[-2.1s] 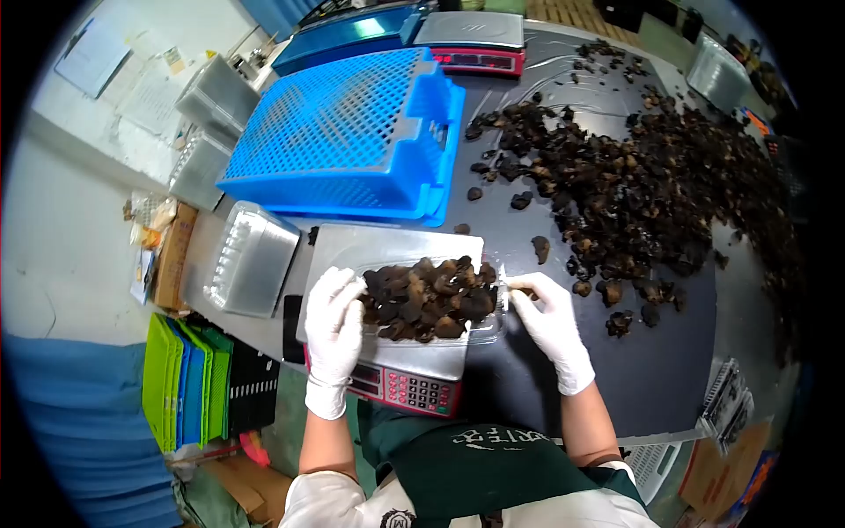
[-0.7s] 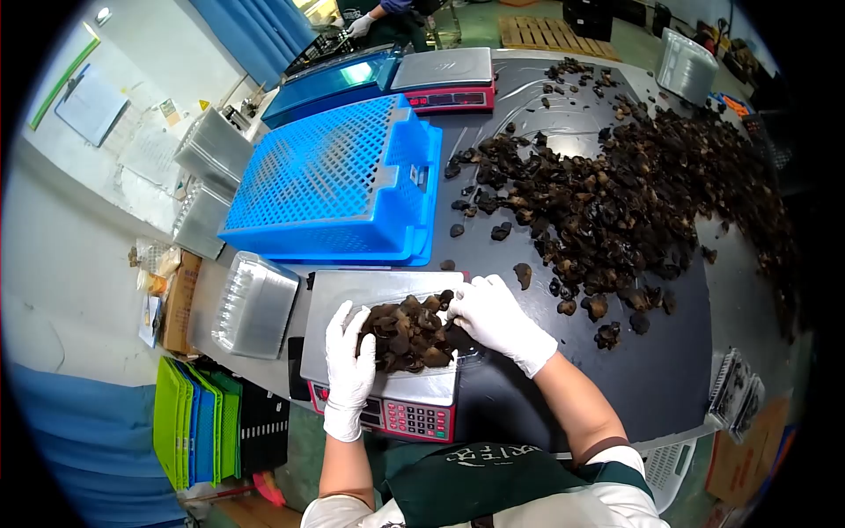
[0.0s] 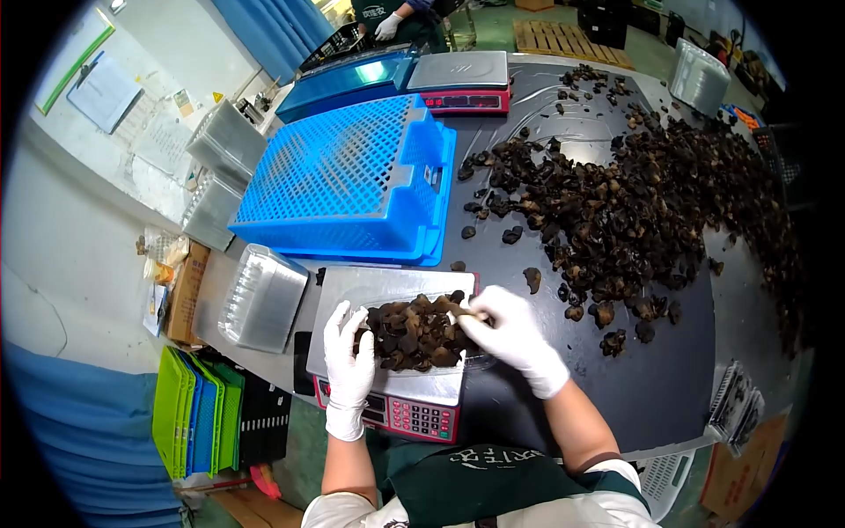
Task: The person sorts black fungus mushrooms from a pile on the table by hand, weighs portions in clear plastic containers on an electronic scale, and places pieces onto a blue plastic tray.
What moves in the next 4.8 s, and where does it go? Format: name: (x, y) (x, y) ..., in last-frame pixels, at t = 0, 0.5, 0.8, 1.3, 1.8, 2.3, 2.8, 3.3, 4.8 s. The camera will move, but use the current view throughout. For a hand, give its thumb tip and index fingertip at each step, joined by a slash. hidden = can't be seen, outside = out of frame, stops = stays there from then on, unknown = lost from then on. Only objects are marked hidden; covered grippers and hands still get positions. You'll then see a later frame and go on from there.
clear plastic container of black fungus: (412, 333) (412, 333) (412, 333) (412, 333) (412, 333) (412, 333) (412, 333) (412, 333) (310, 170)
left hand: (363, 336)/(363, 312) (415, 333)/(399, 312) (405, 328)/(399, 318) (420, 316)/(421, 298) (391, 286)/(395, 268) (407, 310)/(417, 301) (323, 358)/(326, 341) (333, 356)/(323, 341) (287, 211)/(281, 207)
right hand: (466, 321)/(474, 316) (630, 441)/(627, 439) (635, 441)/(643, 446) (607, 399)/(614, 386) (535, 385)/(539, 367) (564, 396)/(568, 380) (543, 395)/(545, 376) (523, 381)/(522, 361) (501, 262)/(489, 259)

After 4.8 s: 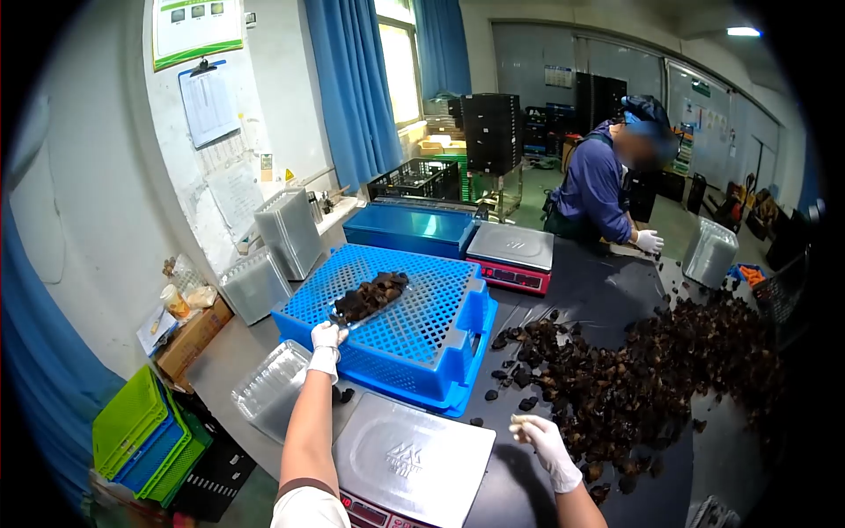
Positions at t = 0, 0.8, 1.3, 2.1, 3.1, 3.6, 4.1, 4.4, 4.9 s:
clear plastic container of black fungus: (370, 298) (367, 278) stops
clear plastic container: hidden hidden (376, 430) (393, 458) stops
left hand: (335, 325)/(329, 319) (275, 383)/(273, 389) (356, 445)/(357, 443) (540, 420)/(531, 400) (584, 391)/(586, 382) (556, 419)/(560, 410) (538, 518)/(552, 498) outside/(523, 506) (445, 513)/(453, 499)
right hand: (523, 424)/(513, 420) (555, 507)/(549, 503) (573, 513)/(572, 506) (622, 482)/(630, 473) (624, 409)/(632, 393) (598, 444)/(605, 421) (568, 525)/(587, 501) outside outside/(557, 509)

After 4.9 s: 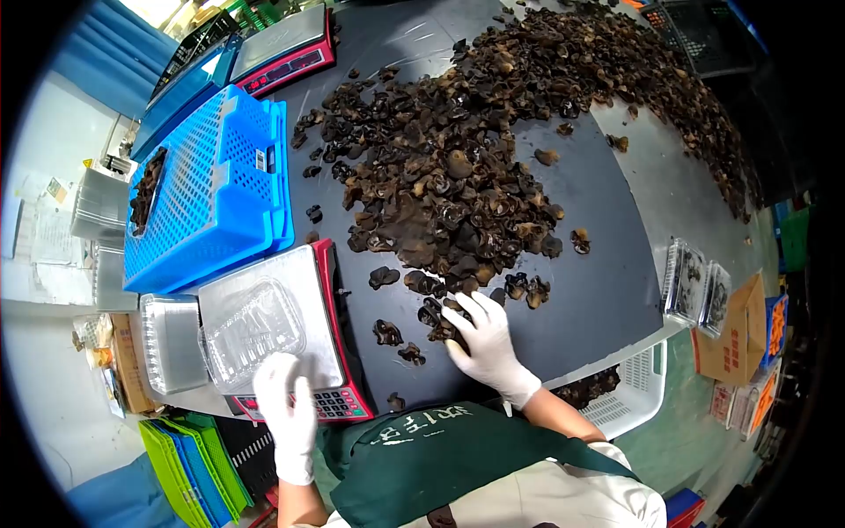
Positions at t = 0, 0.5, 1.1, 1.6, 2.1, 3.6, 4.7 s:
handful of black fungus: hidden hidden (442, 336) (442, 336) (442, 336) (405, 318) (274, 338)
left hand: (300, 382)/(294, 362) (400, 402)/(399, 398) (401, 316)/(396, 283) (404, 367)/(418, 344) (423, 384)/(388, 323) (280, 333)/(268, 317) (284, 354)/(249, 320)
right hand: (452, 341)/(447, 309) (469, 364)/(464, 356) (459, 351)/(453, 340) (475, 370)/(469, 348) (468, 387)/(472, 335) (402, 280)/(383, 281) (444, 284)/(438, 263)

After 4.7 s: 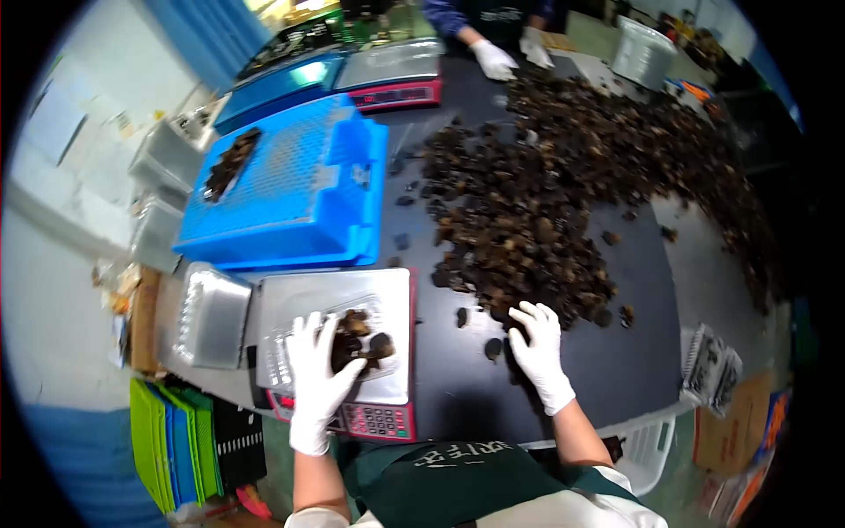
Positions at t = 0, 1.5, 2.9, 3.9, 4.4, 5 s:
small bunch of black fungus: hidden hidden hidden hidden (475, 315) (463, 391)
left hand: (358, 362)/(333, 321) (481, 401)/(483, 359) (477, 380)/(484, 370) (520, 358)/(523, 349) (474, 323)/(475, 316) (458, 402)/(465, 387)
right hand: (516, 331)/(516, 312) (553, 381)/(553, 357) (511, 406)/(513, 400) (508, 431)/(489, 420) (530, 361)/(532, 346) (518, 345)/(521, 348)

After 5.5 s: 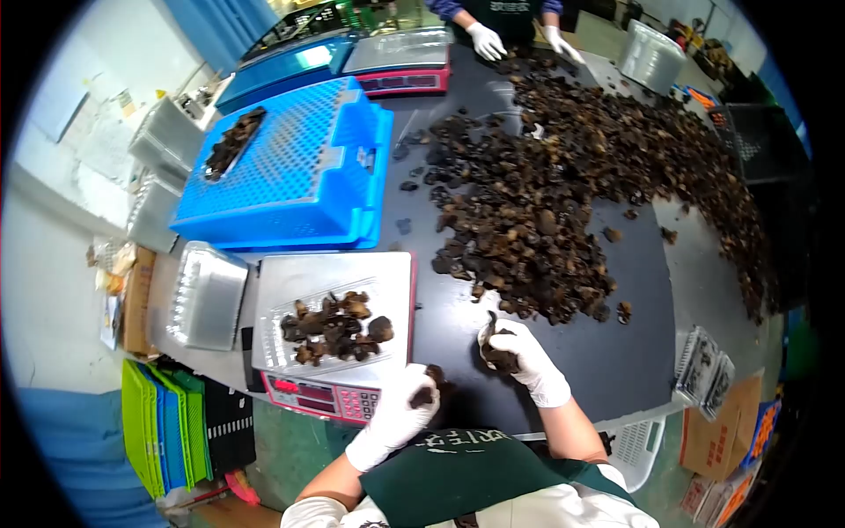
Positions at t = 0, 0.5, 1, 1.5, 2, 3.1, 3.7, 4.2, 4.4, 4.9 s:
clear plastic container: (330, 329) (330, 329) (325, 330) (336, 330) (336, 330) (336, 330) (339, 328) (307, 219) (301, 191) (273, 150)
left hand: (433, 394)/(430, 391) (317, 355)/(295, 326) (278, 349)/(263, 314) (366, 362)/(334, 297) (349, 359)/(330, 299) (372, 358)/(348, 298) (282, 347)/(278, 337) (257, 258)/(255, 250) (254, 232)/(254, 229) (257, 193)/(257, 193)
right hand: (490, 342)/(486, 344) (319, 348)/(307, 314) (373, 301)/(366, 264) (356, 343)/(342, 304) (388, 315)/(368, 276) (398, 321)/(396, 316) (406, 345)/(403, 305) (367, 204)/(370, 181) (361, 182)/(372, 160) (442, 250)/(432, 240)

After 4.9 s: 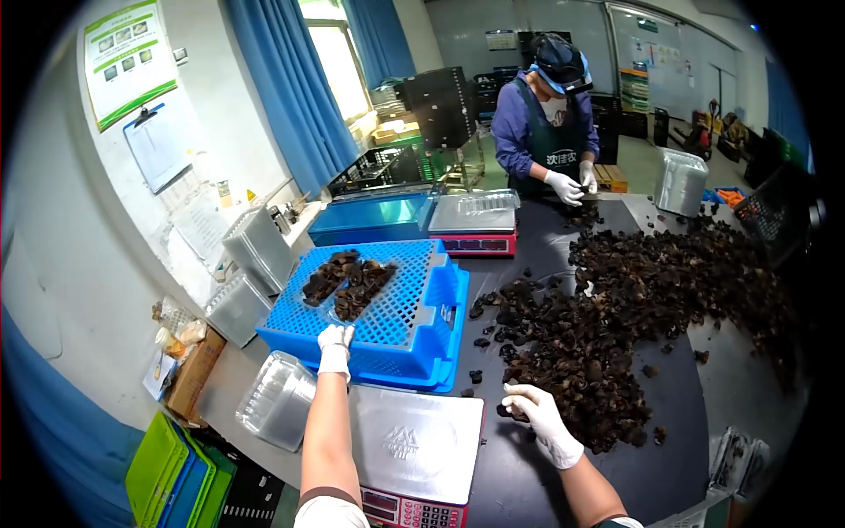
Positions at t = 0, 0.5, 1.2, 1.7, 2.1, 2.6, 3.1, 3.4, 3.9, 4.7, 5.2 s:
clear plastic container: hidden (290, 401) (299, 404) (417, 446) stops
cluster of dark fungus pieces: hidden hidden hidden hidden (549, 460) (535, 471) (529, 470) (529, 470) (529, 470) (535, 469) (532, 491)
brown fungus clump: hidden hidden hidden hidden hidden hidden (608, 454) (608, 454) (608, 454) (608, 454) (624, 476)
left hand: (343, 324)/(342, 324) (284, 402)/(278, 393) (262, 397)/(261, 392) (402, 495)/(405, 476) (554, 470)/(560, 439) (531, 504)/(535, 496) (512, 506)/(518, 490) (509, 505)/(513, 488) (536, 512)/(543, 497) (539, 477)/(544, 450) (539, 499)/(547, 477)
right hand: (512, 398)/(504, 389) (600, 451)/(596, 442) (606, 460)/(606, 452) (588, 425)/(602, 401) (564, 497)/(565, 481) (552, 519)/(556, 497) (581, 472)/(582, 466) (573, 464)/(568, 457) (554, 500)/(552, 486) (619, 474)/(626, 459) (618, 483)/(627, 460)

